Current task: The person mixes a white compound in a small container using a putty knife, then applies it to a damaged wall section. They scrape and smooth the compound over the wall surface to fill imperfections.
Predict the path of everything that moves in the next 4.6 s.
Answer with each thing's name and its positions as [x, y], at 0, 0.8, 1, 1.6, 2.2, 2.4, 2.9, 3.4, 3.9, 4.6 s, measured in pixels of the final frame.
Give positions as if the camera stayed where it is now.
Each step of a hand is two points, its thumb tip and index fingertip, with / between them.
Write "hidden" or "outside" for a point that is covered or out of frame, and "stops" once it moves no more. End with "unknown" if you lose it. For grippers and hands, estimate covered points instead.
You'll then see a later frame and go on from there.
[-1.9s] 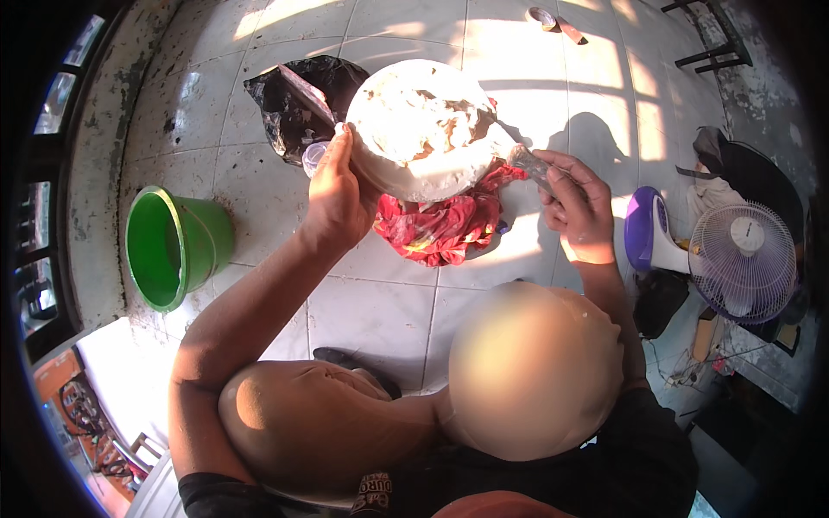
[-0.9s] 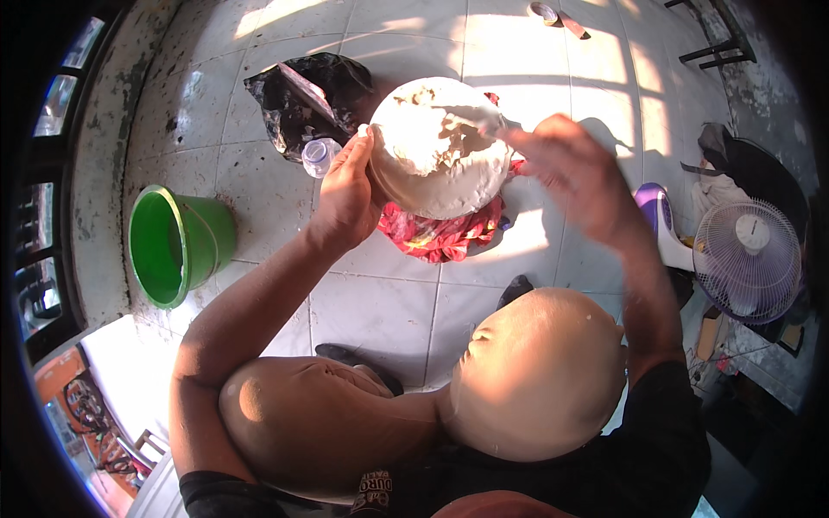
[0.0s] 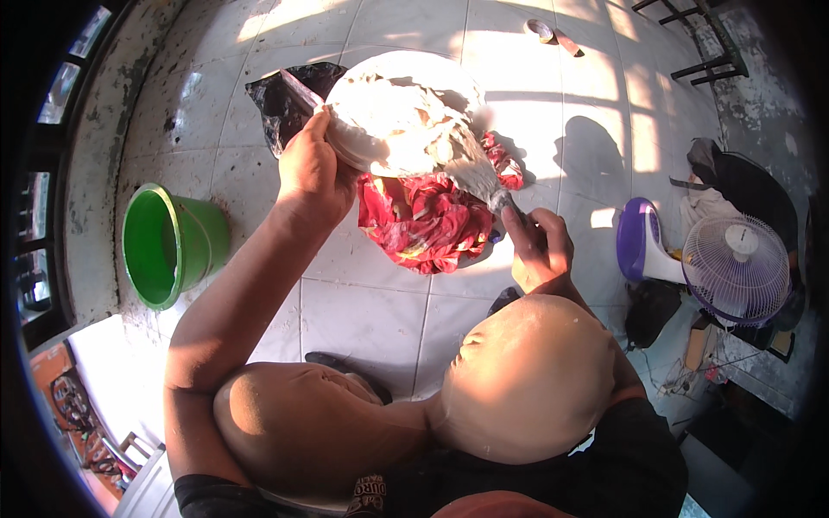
small round container of white compound: [404, 114] [406, 117] [410, 134] [409, 132] [422, 120] [434, 138] [445, 154] [436, 133] [446, 140] [447, 153]
putty knife: [495, 194] [567, 110] [544, 117] [534, 166] [500, 163] [517, 146] [493, 136] [534, 164] [541, 121] [467, 142]
left hand: [323, 108]/[349, 103] [318, 101]/[341, 97] [324, 105]/[350, 104] [333, 116]/[355, 111] [350, 124]/[374, 108] [358, 131]/[383, 116] [372, 133]/[400, 126] [352, 119]/[386, 111] [362, 122]/[398, 115] [371, 127]/[407, 119]
right hand: [522, 230]/[501, 210] [589, 148]/[586, 107] [575, 145]/[564, 115] [562, 192]/[556, 162] [524, 183]/[511, 164] [540, 153]/[517, 139] [531, 185]/[504, 148] [566, 214]/[565, 170] [576, 169]/[565, 116] [521, 170]/[473, 152]

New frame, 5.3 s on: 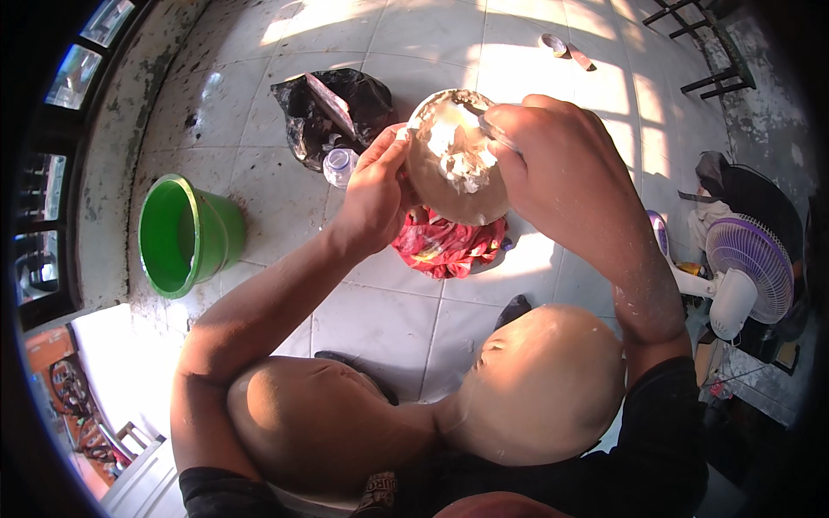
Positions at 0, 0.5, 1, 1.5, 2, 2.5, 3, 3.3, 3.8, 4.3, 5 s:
small round container of white compound: [462, 158] [454, 162] [442, 143] [450, 145] [438, 147] [201, 172] [122, 232] [115, 231] [143, 225] [127, 198] [231, 81]
putty knife: [484, 122] [450, 145] [487, 144] [536, 121] [476, 150] [226, 114] [124, 229] [117, 232] [117, 234] [109, 193] [306, 79]
left hand: [401, 138]/[426, 131] [390, 129]/[415, 127] [366, 111]/[393, 112] [379, 122]/[398, 120] [362, 120]/[385, 119] [137, 199]/[158, 180] [90, 264]/[98, 246] [84, 258]/[91, 239] [117, 261]/[125, 245] [107, 253]/[115, 215] [143, 168]/[174, 111]
right hand: [510, 146]/[501, 126] [505, 156]/[475, 142] [567, 162]/[511, 142] [573, 137]/[560, 110] [529, 188]/[500, 157] [252, 76]/[255, 76] [136, 224]/[120, 219] [127, 230]/[115, 227] [125, 228]/[115, 223] [143, 169]/[99, 185] [358, 123]/[329, 68]

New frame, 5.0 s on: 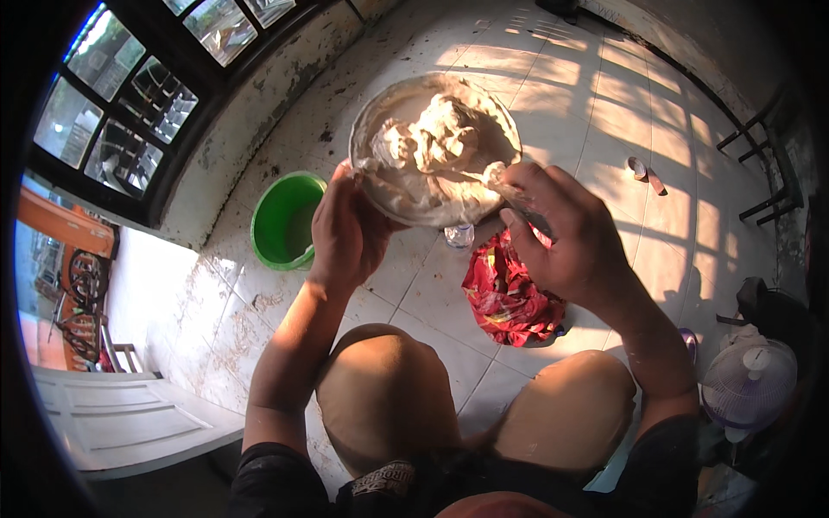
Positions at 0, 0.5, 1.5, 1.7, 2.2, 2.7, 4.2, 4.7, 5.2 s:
small round container of white compound: [435, 149] [457, 174] [522, 194] [525, 192] [515, 187] [514, 189] [497, 195] [470, 151] [466, 154]
putty knife: [499, 180] [490, 199] [598, 229] [592, 234] [590, 260] [555, 200] [567, 210] [539, 187] [582, 178]
left hand: [350, 172]/[384, 145] [397, 192]/[423, 157] [463, 204]/[490, 169] [476, 211]/[497, 169] [477, 210]/[493, 167] [485, 226]/[493, 172] [455, 218]/[477, 172] [422, 163]/[447, 133] [425, 173]/[441, 138]
right hand: [518, 216]/[514, 181] [533, 236]/[502, 200] [649, 262]/[620, 234] [646, 259]/[618, 230] [619, 293]/[601, 267] [577, 238]/[571, 201] [605, 260]/[578, 218] [573, 238]/[552, 200] [588, 227]/[588, 193]

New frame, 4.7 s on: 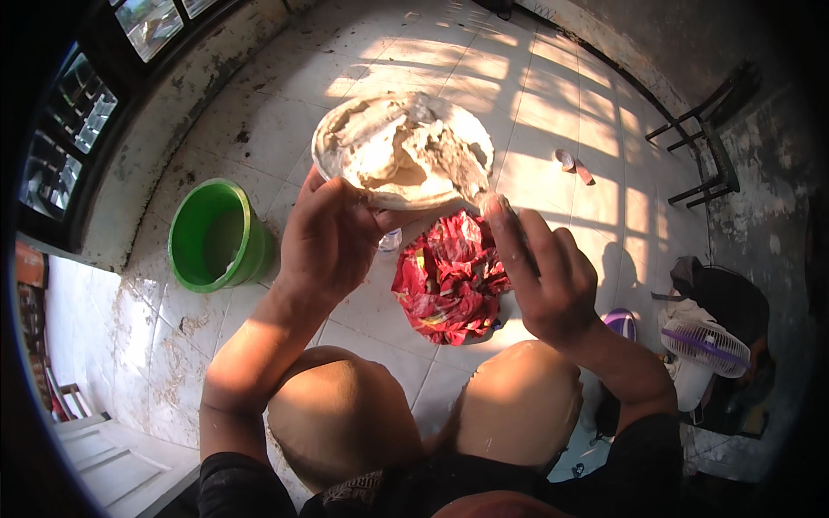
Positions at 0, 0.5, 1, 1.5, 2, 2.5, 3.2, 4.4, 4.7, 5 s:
small round container of white compound: [403, 152] [398, 155] [390, 158] [429, 180] [429, 187] [431, 193] [420, 185] [460, 250] [424, 190] [417, 182]
putty knife: [479, 189] [524, 178] [528, 231] [509, 218] [487, 211] [499, 221] [569, 185] [471, 212] [505, 231] [556, 186]
left hand: [351, 167]/[377, 131] [352, 178]/[369, 137] [351, 199]/[360, 145] [404, 246]/[396, 157] [395, 222]/[404, 169] [394, 218]/[408, 173] [391, 233]/[395, 170] [420, 276]/[447, 217] [391, 227]/[399, 168] [377, 236]/[386, 164]
right hand: [515, 240]/[496, 204] [532, 229]/[530, 193] [554, 258]/[540, 228] [529, 231]/[509, 216] [527, 245]/[499, 218] [541, 250]/[515, 219] [609, 211]/[600, 181] [507, 211]/[491, 196] [553, 261]/[521, 230] [589, 197]/[576, 179]

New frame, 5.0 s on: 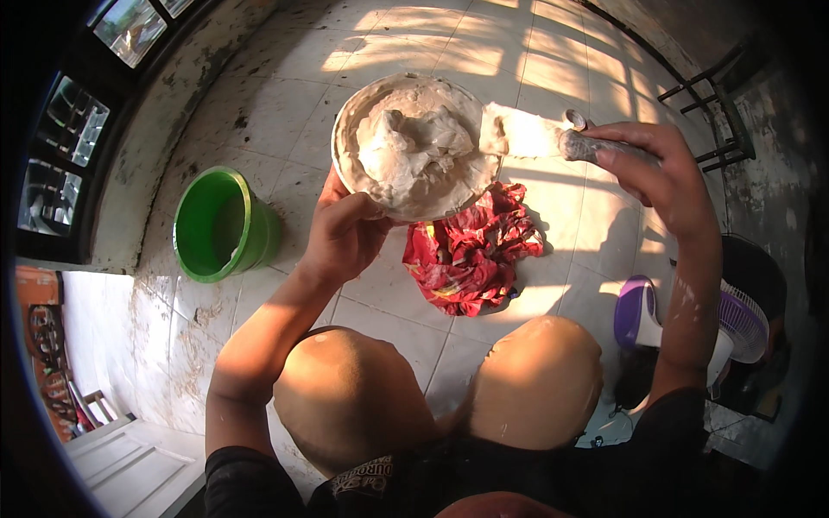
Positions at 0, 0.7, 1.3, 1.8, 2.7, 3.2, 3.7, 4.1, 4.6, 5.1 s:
small round container of white compound: [416, 146] [430, 154] [412, 142] [423, 142] [415, 141] [388, 127] [397, 127] [363, 112] stops
putty knife: [567, 144] [484, 186] [547, 172] [493, 177] [514, 161] [510, 181] [522, 143] [524, 197] [520, 186] [488, 178]
left hand: [377, 206]/[382, 130] [402, 200]/[406, 138] [384, 188]/[387, 131] [411, 201]/[399, 132] [382, 190]/[386, 134] [331, 162]/[360, 123] [356, 180]/[364, 120] [328, 171]/[329, 108] stops
right hand: [605, 156]/[589, 137] [527, 223]/[490, 196] [589, 166]/[565, 167] [531, 183]/[505, 178] [567, 209]/[546, 167] [542, 231]/[517, 204] [570, 178]/[530, 162] [561, 221]/[543, 198] [545, 215]/[532, 188] [513, 217]/[496, 182]

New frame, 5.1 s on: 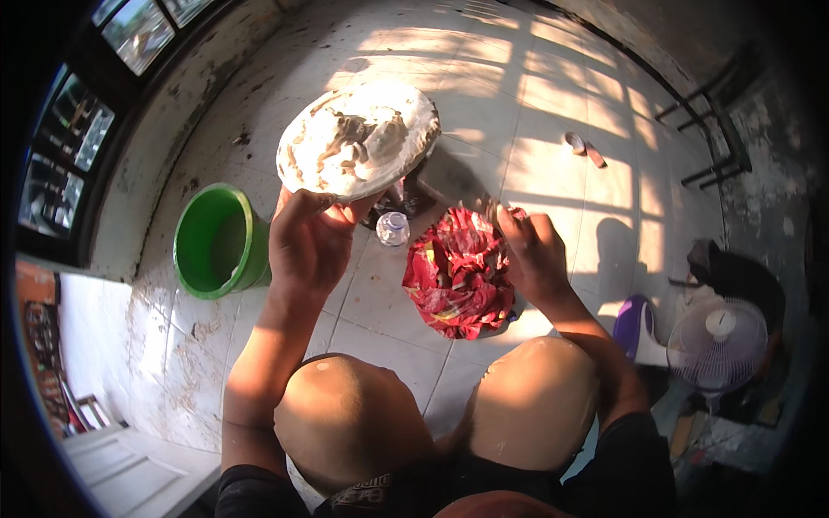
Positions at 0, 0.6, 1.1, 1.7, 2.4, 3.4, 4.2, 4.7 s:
small round container of white compound: [359, 141] [416, 171] [469, 265] [412, 185] [431, 180] [421, 173] [409, 171] [407, 169]
putty knife: [484, 203] [527, 145] [510, 159] [477, 211] [490, 196] [504, 194] [481, 212] [502, 196]
left hand: [326, 194]/[328, 135] [377, 238]/[376, 157] [413, 285]/[453, 216] [380, 215]/[391, 165] [411, 238]/[398, 159] [401, 230]/[390, 156] [376, 201]/[381, 160] [381, 218]/[377, 160]
right hand: [509, 241]/[492, 207] [565, 155]/[544, 143] [533, 143]/[511, 143] [533, 240]/[497, 212] [518, 201]/[495, 195] [547, 195]/[524, 196] [520, 246]/[500, 212] [547, 196]/[520, 198]

